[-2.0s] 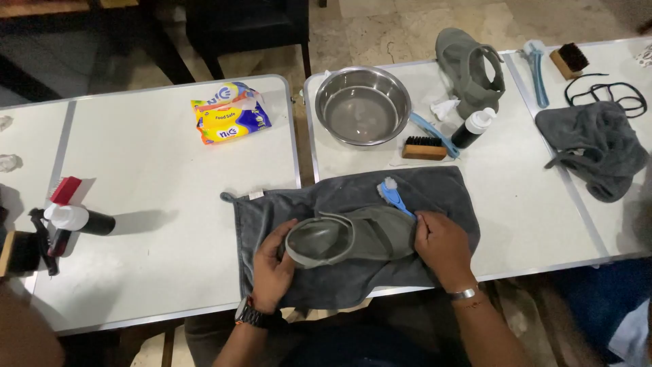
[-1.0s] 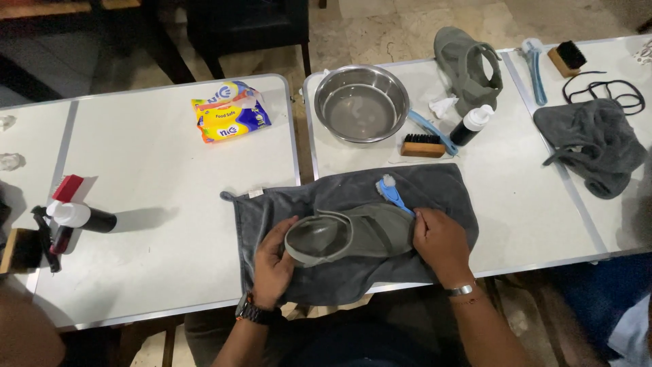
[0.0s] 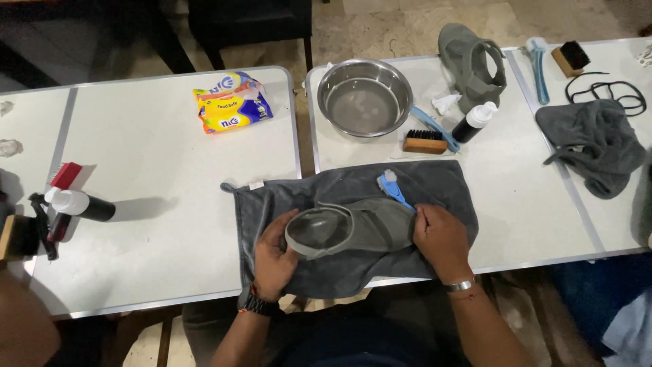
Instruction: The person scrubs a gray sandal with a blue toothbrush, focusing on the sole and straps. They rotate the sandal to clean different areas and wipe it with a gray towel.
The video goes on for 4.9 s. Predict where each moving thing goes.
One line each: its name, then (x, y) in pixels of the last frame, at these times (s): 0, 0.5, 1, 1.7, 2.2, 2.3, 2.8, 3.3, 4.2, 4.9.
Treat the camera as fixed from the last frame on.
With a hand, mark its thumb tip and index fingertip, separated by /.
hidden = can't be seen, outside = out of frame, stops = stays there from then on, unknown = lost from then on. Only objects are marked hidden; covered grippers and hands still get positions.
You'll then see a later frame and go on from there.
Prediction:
blue long-handled toothbrush: (403, 201) (426, 193) (384, 236) (352, 237) (349, 239) (348, 241) (335, 245) (339, 237) (346, 226) (349, 239)
left hand: (300, 230)/(298, 213) (297, 227)/(298, 212) (291, 228)/(294, 207) (311, 240)/(301, 213) (306, 238)/(305, 222) (308, 240)/(306, 224) (312, 256)/(296, 212) stops
right hand: (420, 208)/(415, 212) (432, 207)/(434, 196) (404, 247)/(398, 244) (373, 245)/(364, 241) (383, 246)/(371, 224) (388, 253)/(375, 234) (368, 241)/(352, 233) (376, 242)/(358, 235) (374, 231)/(374, 226) (378, 246)/(375, 243)

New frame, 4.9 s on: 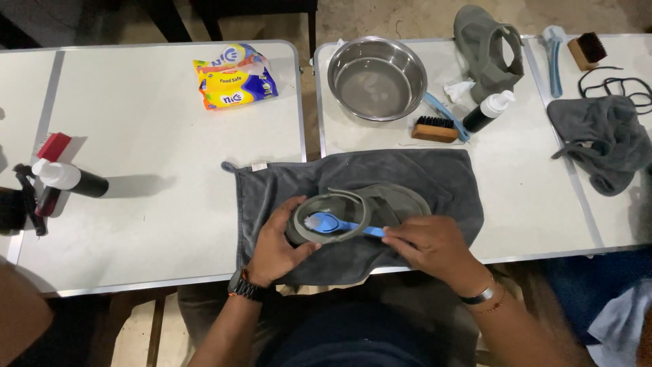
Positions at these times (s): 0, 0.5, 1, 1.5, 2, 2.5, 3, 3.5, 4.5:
blue long-handled toothbrush: (357, 227) (374, 218) (375, 235) (384, 218) (385, 220) (389, 222) (413, 233) (388, 212) (375, 209)
right hand: (386, 236)/(383, 233) (397, 226)/(394, 223) (399, 244)/(396, 237) (406, 231)/(405, 226) (408, 232)/(407, 229) (410, 234)/(412, 230) (441, 244)/(442, 234) (414, 224)/(416, 216) (396, 216)/(396, 210)

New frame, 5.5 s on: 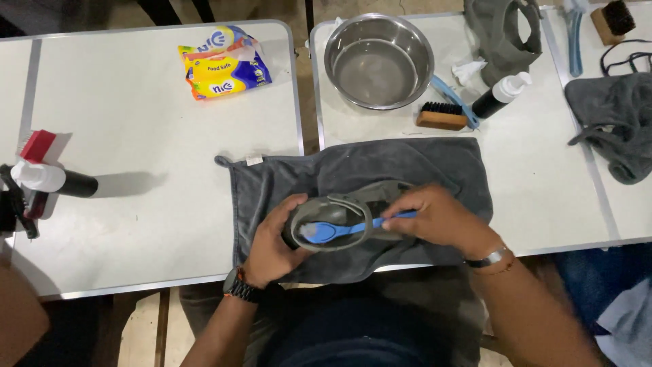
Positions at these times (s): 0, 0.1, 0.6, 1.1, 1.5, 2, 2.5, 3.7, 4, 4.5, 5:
blue long-handled toothbrush: (359, 227) (389, 221) (348, 231) (378, 221) (374, 210) (377, 206) (349, 215) (359, 226) (388, 218) (352, 219) (381, 211)
right hand: (386, 229)/(384, 220) (418, 221)/(415, 214) (368, 231)/(368, 224) (401, 228)/(401, 218) (399, 219)/(400, 216) (397, 216)/(397, 209) (369, 224)/(371, 216) (380, 232)/(379, 224) (410, 219)/(411, 210) (373, 220)/(375, 213) (404, 217)/(403, 209)

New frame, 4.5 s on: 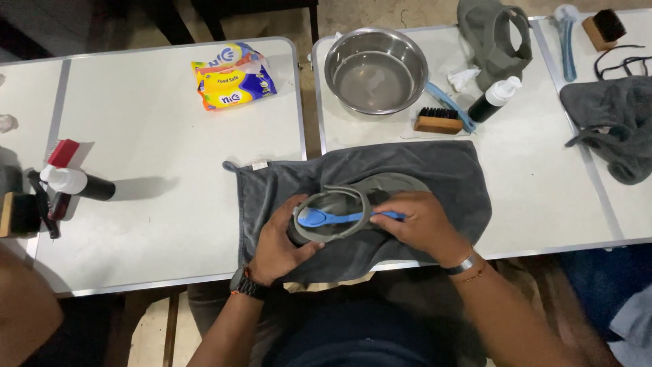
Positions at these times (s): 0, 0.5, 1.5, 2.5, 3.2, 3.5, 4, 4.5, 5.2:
blue long-handled toothbrush: (350, 217) (379, 210) (347, 226) (365, 226) (351, 232) (392, 222) (354, 233) (397, 226) (383, 224)
right hand: (370, 217)/(371, 211) (401, 216)/(400, 207) (365, 228)/(366, 219) (387, 225)/(387, 217) (373, 233)/(371, 226) (416, 221)/(414, 214) (376, 234)/(374, 229) (424, 225)/(420, 218) (406, 225)/(402, 219)

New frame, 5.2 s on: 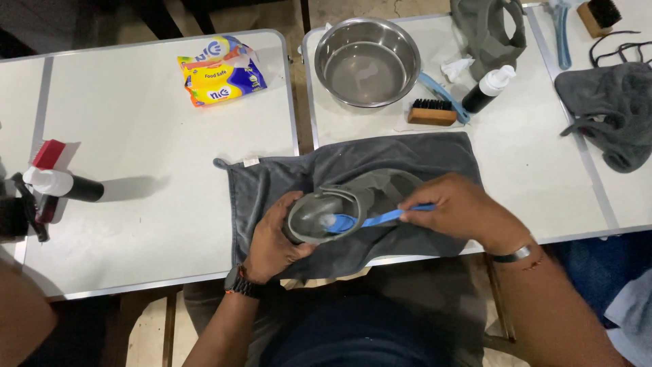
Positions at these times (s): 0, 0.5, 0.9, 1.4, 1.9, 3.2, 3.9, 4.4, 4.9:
blue long-handled toothbrush: (379, 219) (365, 224) (343, 226) (342, 216) (349, 212) (374, 217) (408, 218) (420, 205) (428, 200)
left hand: (321, 237)/(297, 194) (323, 238)/(301, 192) (319, 237)/(299, 190) (324, 233)/(299, 189) (324, 235)/(298, 188) (322, 236)/(299, 190) (321, 237)/(299, 190) (301, 207)/(302, 192) (285, 213)/(295, 197)
right hand: (402, 219)/(398, 214) (386, 228)/(384, 219) (366, 225)/(362, 219) (367, 220)/(364, 212) (372, 218)/(372, 211) (400, 222)/(396, 215) (435, 227)/(435, 216) (452, 215)/(451, 212) (458, 212)/(453, 218)

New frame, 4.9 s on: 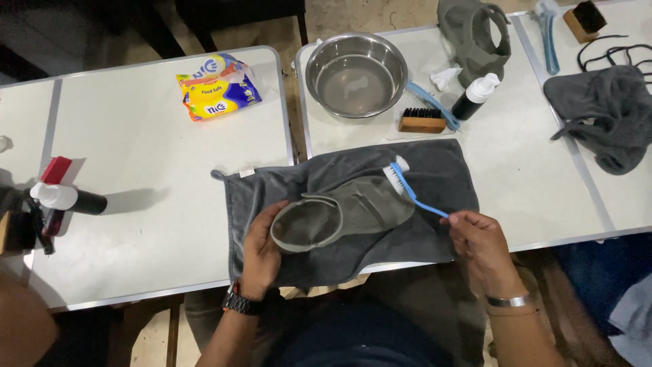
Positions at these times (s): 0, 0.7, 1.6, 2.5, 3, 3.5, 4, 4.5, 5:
gray sandal: (343, 213) (319, 211) (322, 210) (305, 214) stops
blue long-handled toothbrush: (420, 204) (413, 201) (417, 199) (422, 229) (355, 229) (386, 227) (412, 226) (371, 224) (370, 220)
left hand: (277, 219)/(288, 204) (323, 287)/(303, 240) (317, 233)/(310, 206) (320, 244)/(307, 197) stops
right hand: (450, 215)/(446, 221) (443, 213)/(439, 218) (448, 215)/(445, 217) (448, 233)/(445, 236) (372, 241)/(370, 234) (405, 232)/(401, 226) (438, 230)/(437, 232) (393, 235)/(389, 226) (393, 236)/(389, 227)

